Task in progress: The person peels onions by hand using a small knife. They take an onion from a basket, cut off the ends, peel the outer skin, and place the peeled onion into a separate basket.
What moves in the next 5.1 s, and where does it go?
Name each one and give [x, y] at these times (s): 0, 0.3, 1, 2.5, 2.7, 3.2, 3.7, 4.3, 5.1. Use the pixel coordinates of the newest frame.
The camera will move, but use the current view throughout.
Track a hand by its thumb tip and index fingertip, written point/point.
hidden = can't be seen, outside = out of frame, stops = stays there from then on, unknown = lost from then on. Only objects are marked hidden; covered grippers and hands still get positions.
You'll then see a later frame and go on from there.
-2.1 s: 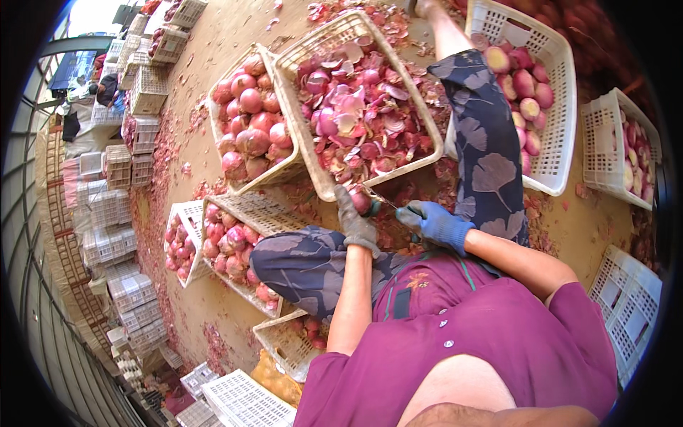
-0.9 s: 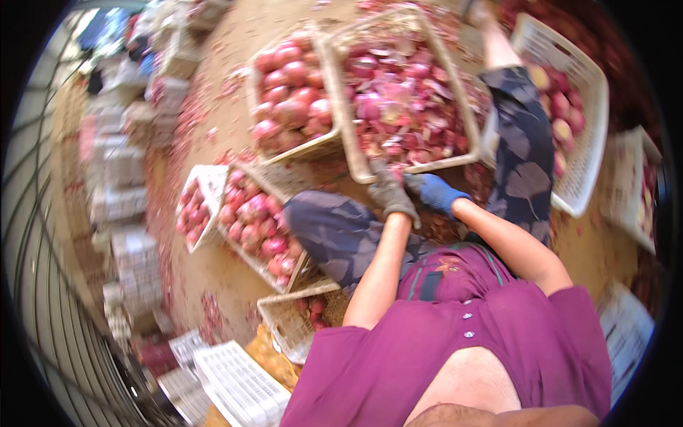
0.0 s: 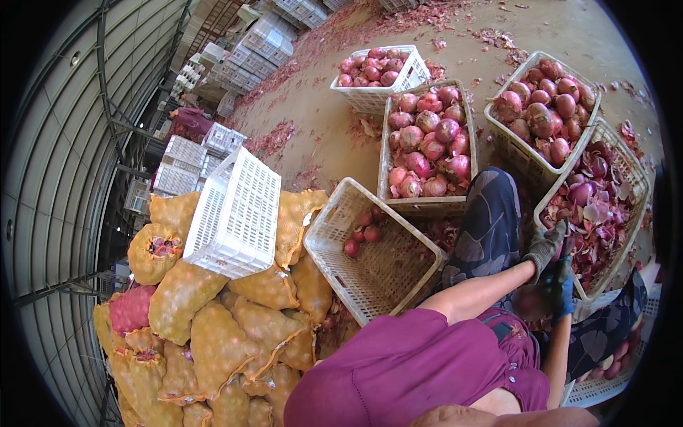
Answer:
small knife: [567, 252] [582, 236] [600, 242] hidden hidden [560, 254] [556, 237] [573, 242] [575, 218]
red onion: [558, 246] [564, 247] [559, 240] [551, 241] [550, 242] [558, 241] [557, 182] [560, 171] [564, 183]
left hand: [562, 224]/[550, 229] [564, 224]/[570, 230] [570, 252]/[561, 224] [547, 241]/[553, 219] [547, 245]/[552, 219] [560, 240]/[551, 220] [549, 178]/[556, 173] [559, 173]/[558, 159] [568, 187]/[564, 168]
right hand: [562, 262]/[553, 262] [573, 267]/[576, 252] [593, 257]/[593, 245] [550, 262]/[549, 250] [557, 262]/[553, 253] [558, 257]/[551, 252] [560, 246]/[540, 258] [576, 248]/[558, 248] [582, 238]/[555, 246]

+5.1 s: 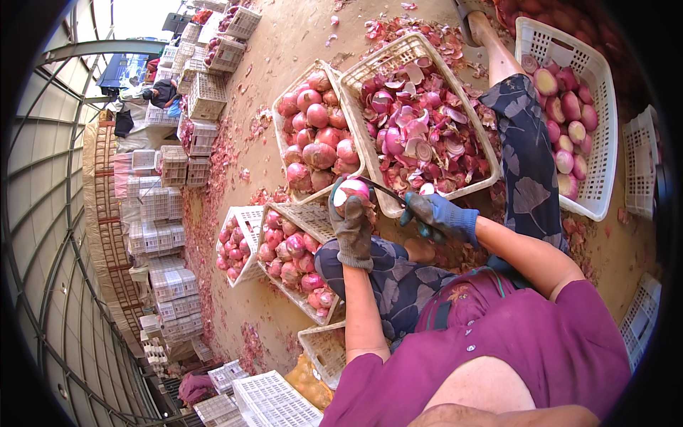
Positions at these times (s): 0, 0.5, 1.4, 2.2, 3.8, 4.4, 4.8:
small knife: [388, 193] [384, 195] [377, 144] [383, 147] [407, 106] [402, 147] [376, 169]
red onion: [351, 195] [349, 199] [352, 181] [371, 177] [393, 176] [383, 181] [381, 189]
left hand: [351, 200]/[343, 183] [333, 213]/[352, 191] [347, 194]/[347, 177] [361, 183]/[371, 169] [400, 168]/[389, 169] [361, 182]/[380, 173] [376, 179]/[387, 172]
right hand: [409, 193]/[407, 224] [407, 201]/[402, 228] [392, 150]/[380, 142] [391, 153]/[383, 149] [427, 150]/[416, 137] [397, 157]/[398, 143] [396, 191]/[390, 170]

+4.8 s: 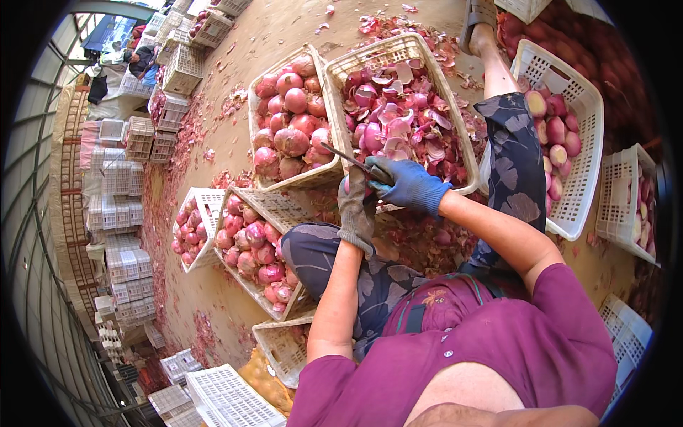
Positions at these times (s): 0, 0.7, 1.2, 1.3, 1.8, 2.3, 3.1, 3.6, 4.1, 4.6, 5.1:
small knife: [354, 162] [353, 153] [377, 139] [362, 154] hidden hidden [419, 144] [403, 164] [420, 171] [424, 187] [419, 227]
red onion: [356, 184] [357, 187] [342, 186] [347, 189] [472, 138] hidden hidden hidden hidden [562, 179] [562, 179]
red onion: hidden hidden hidden hidden hidden hidden hidden hidden [310, 338] [219, 328] [377, 229]
left hand: [353, 173]/[365, 167] [355, 178]/[358, 174] [321, 182]/[356, 174] [335, 187]/[355, 176] [373, 173]/[361, 155] [244, 294]/[249, 288] [319, 325]/[310, 331] [324, 323]/[320, 330] [330, 328]/[333, 321] [234, 323]/[230, 299] [364, 207]/[380, 202]
right hand: [373, 187]/[369, 166] [378, 183]/[376, 171] [378, 155]/[373, 141] [364, 176]/[355, 156] [515, 148]/[494, 133] [579, 182]/[571, 161] [432, 186]/[431, 163] [413, 195]/[417, 189] [425, 203]/[425, 199] [427, 217]/[425, 215] [428, 246]/[425, 242]

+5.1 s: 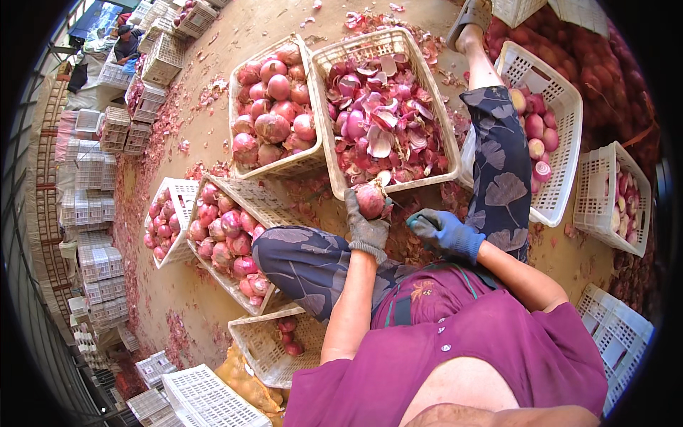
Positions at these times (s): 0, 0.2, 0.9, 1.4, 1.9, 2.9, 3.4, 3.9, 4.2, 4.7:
small knife: [403, 210] [401, 212] [382, 198] [383, 190] [380, 189] [384, 190] [381, 99] [377, 200] [381, 205] [370, 195]
red onion: [370, 201] [373, 198] [373, 194] [373, 193] [371, 194] [362, 205] [352, 194] [364, 198] stops
left hand: [346, 191]/[362, 187] [350, 189]/[366, 187] [347, 186]/[362, 194] [353, 183]/[361, 194] [350, 182]/[357, 193] [362, 208]/[364, 187] [364, 189]/[341, 186] [380, 207]/[335, 179] [383, 205]/[336, 176] [380, 201]/[338, 179]
right hand: [414, 230]/[409, 226] [411, 228]/[408, 225] [395, 210]/[396, 213] [390, 197]/[395, 215] [386, 191]/[391, 216] [387, 185]/[387, 200] [401, 111]/[393, 116] [393, 209]/[392, 210] [396, 214]/[398, 214] [377, 195]/[388, 212]

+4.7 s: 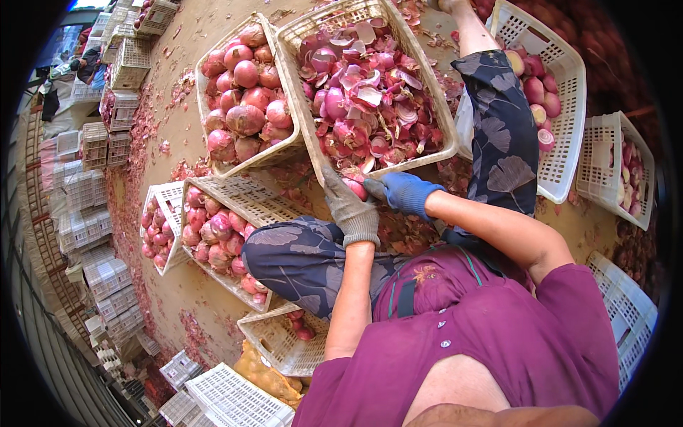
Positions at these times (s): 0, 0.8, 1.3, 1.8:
small knife: [359, 183] [381, 181] [373, 181] [355, 147]
red onion: [353, 188] [351, 184] [320, 176] [303, 151]
left hand: [371, 186]/[322, 169] [370, 182]/[330, 167] [304, 191]/[313, 169] [277, 176]/[292, 140]
right hand: [366, 183]/[381, 197] [389, 183]/[402, 199] [385, 184]/[397, 204] [393, 154]/[379, 195]

